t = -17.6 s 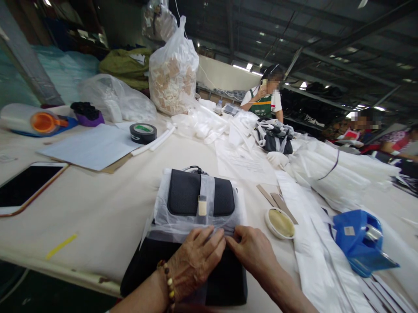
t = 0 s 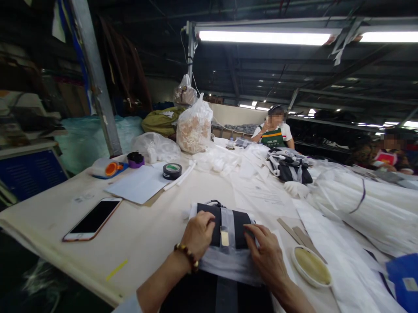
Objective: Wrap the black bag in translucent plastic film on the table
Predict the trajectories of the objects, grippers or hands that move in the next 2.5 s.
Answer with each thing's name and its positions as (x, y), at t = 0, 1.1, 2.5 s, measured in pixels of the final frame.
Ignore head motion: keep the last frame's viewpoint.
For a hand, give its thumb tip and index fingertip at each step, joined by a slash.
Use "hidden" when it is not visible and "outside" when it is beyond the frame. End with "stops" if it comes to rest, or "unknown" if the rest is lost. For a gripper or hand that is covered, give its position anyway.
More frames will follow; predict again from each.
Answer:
left hand: (210, 222)/(214, 222) (215, 215)/(214, 215) (222, 216)/(220, 216)
right hand: (248, 235)/(243, 230) (240, 232)/(234, 230) (237, 223)/(235, 216)

